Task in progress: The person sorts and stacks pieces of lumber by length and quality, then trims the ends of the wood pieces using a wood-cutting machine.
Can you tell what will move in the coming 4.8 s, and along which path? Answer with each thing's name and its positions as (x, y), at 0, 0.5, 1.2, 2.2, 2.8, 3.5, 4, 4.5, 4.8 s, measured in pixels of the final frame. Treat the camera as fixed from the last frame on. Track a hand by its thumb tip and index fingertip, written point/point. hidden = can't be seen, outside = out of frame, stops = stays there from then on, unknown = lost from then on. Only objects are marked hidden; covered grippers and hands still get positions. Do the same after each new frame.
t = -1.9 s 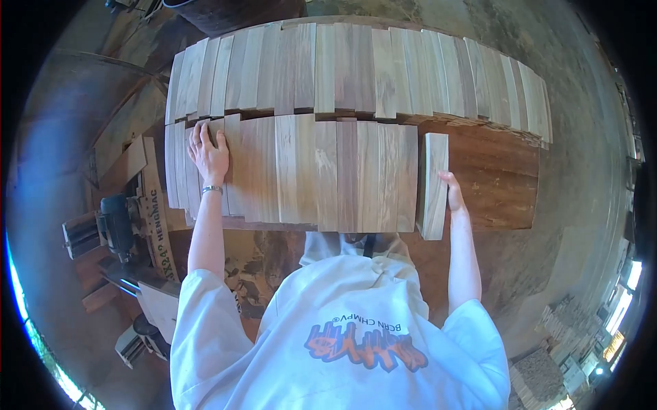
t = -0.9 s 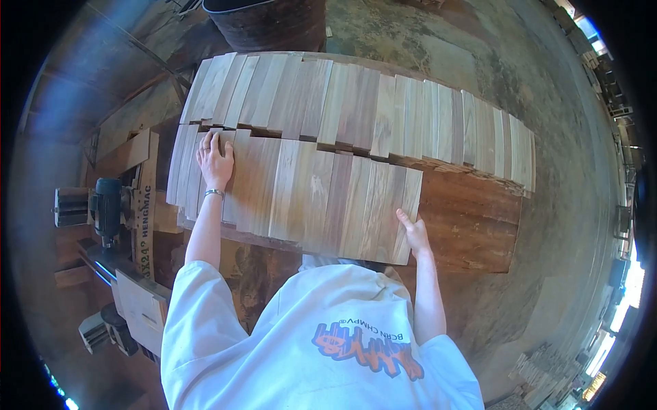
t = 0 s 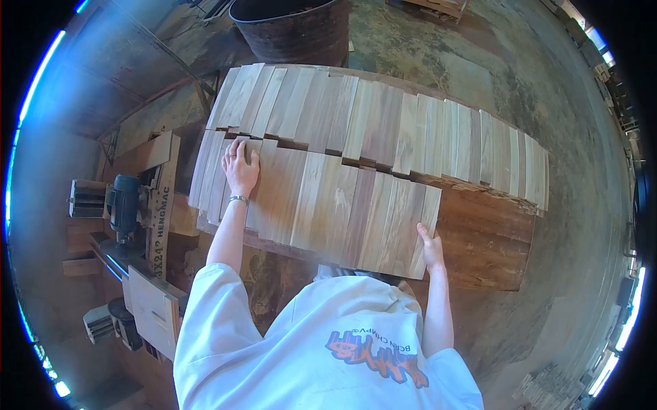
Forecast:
left hand: (254, 153)/(242, 142) (254, 153)/(242, 142) (253, 152)/(241, 142) (246, 153)/(237, 142) (248, 151)/(237, 141) (245, 151)/(237, 140) (356, 237)/(361, 225) (369, 354)/(377, 350) (364, 403)/(370, 400)
right hand: (420, 225)/(421, 222) (419, 226)/(422, 221) (419, 226)/(420, 221) (412, 226)/(417, 222) (412, 227)/(417, 221) (419, 243)/(426, 239) (337, 350)/(332, 350) (302, 357)/(298, 353) (274, 389)/(275, 381)

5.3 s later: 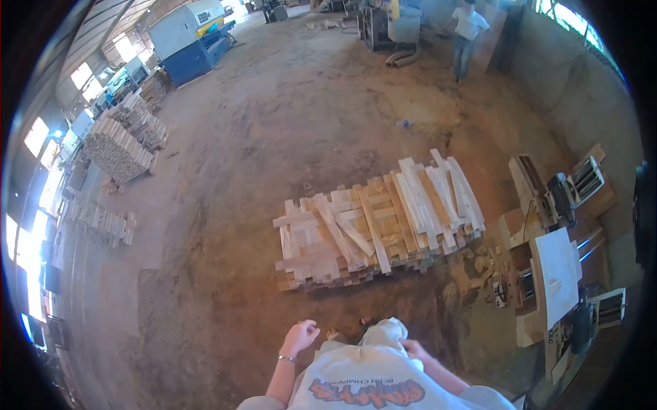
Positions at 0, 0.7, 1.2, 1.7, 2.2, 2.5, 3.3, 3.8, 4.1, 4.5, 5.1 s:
cracked pale plank with a dark knot: (408, 205) (408, 205) (408, 205) (408, 205) (411, 205) (410, 204) (465, 145) (475, 166) (484, 174) (499, 176) (531, 186)
left hand: (318, 329)/(315, 324) (313, 329)/(311, 324) (371, 308)/(366, 303) (428, 275)/(423, 275) (425, 224)/(411, 230) (428, 224)/(414, 229) (475, 179)/(474, 178) (459, 136)/(466, 122) (482, 152)/(477, 138) (507, 143)/(498, 129) (539, 157)/(534, 157)
right hand: (392, 352)/(390, 347) (396, 365)/(393, 361) (459, 347)/(457, 348) (470, 300)/(466, 301) (490, 314)/(487, 318) (489, 302)/(487, 306) (496, 191)/(493, 188) (520, 181)/(511, 174) (525, 192)/(520, 184) (538, 197)/(534, 189) (539, 169)/(540, 158)

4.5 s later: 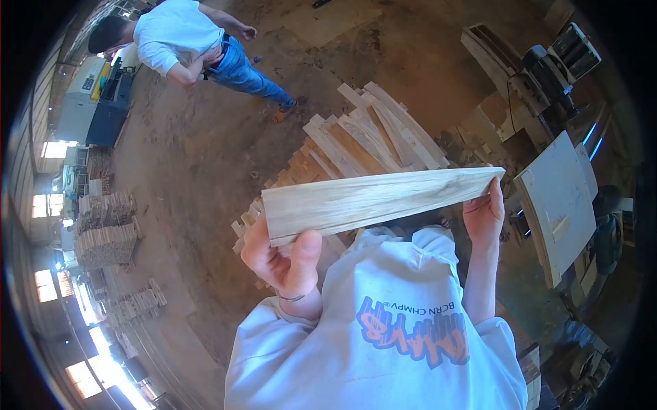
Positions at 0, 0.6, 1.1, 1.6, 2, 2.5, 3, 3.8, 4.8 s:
cracked pale plank with a dark knot: (385, 200) (425, 285) (445, 271) (419, 225) (422, 221) (437, 214) (466, 234) (446, 179) (393, 179)
thin wood splinter: hidden hidden hidden hidden hidden (410, 221) (334, 202) hidden hidden
left hand: (308, 238)/(280, 198) (405, 285)/(411, 250) (428, 276)/(426, 243) (404, 224)/(404, 203) (412, 205)/(407, 191) (398, 202)/(396, 195) (275, 185)/(273, 178) (409, 189)/(411, 154) (301, 195)/(293, 138)
right hand: (499, 183)/(489, 166) (410, 308)/(428, 257) (421, 281)/(437, 251) (410, 228)/(422, 207) (423, 204)/(434, 190) (459, 187)/(454, 179) (529, 197)/(523, 186) (531, 220)/(530, 203) (486, 203)/(495, 175)

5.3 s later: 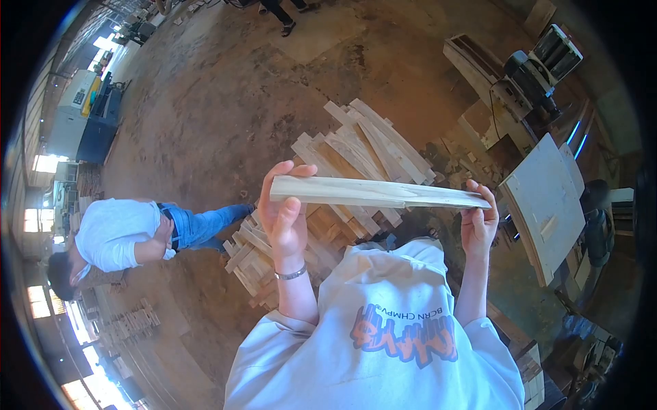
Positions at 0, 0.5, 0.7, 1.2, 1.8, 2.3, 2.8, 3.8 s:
left hand: (293, 201)/(287, 161) (306, 190)/(298, 169) (314, 187)/(314, 178) (318, 179)/(323, 181) (343, 202)/(343, 196) (345, 200)/(347, 197) (338, 203)/(339, 201) (338, 209)/(339, 206)
right hand: (478, 211)/(479, 185) (472, 198)/(467, 189) (470, 194)/(461, 189) (446, 255)/(447, 262) (437, 254)/(441, 261) (444, 223)/(450, 227) (441, 219)/(448, 222) (451, 235)/(456, 236)

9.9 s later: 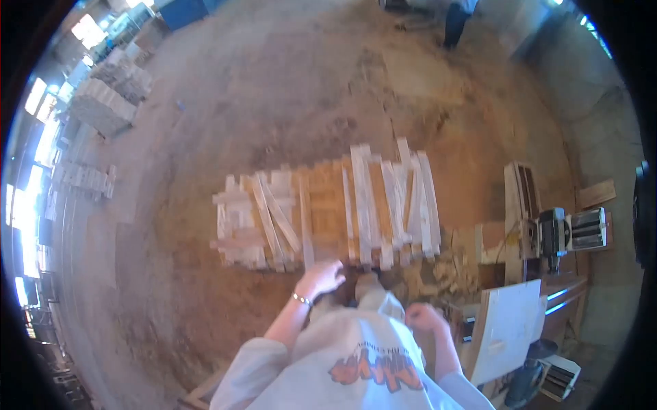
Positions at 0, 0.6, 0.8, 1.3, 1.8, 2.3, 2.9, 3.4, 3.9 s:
light brown plank: (348, 210) (348, 210) (351, 204) (348, 198) (371, 218) (379, 233) (382, 228) stops
tan plank with pale edge: hidden (354, 196) (354, 196) (354, 196) (354, 196) (345, 199) (341, 188) (356, 195) (370, 203)
left hand: (343, 278)/(338, 268) (348, 226)/(340, 225) (353, 220)/(346, 217) (344, 226)/(340, 221) (344, 226)/(340, 221) (343, 226)/(340, 226) (337, 221)/(345, 224) (359, 233)/(358, 235) (374, 250)/(371, 237)
right hand: (405, 322)/(405, 315) (373, 245)/(372, 244) (365, 245)/(364, 246) (353, 204)/(346, 206) (366, 211)/(356, 213) (373, 231)/(370, 231) (374, 227)/(372, 225) (381, 217)/(371, 220) (373, 225)/(373, 227)

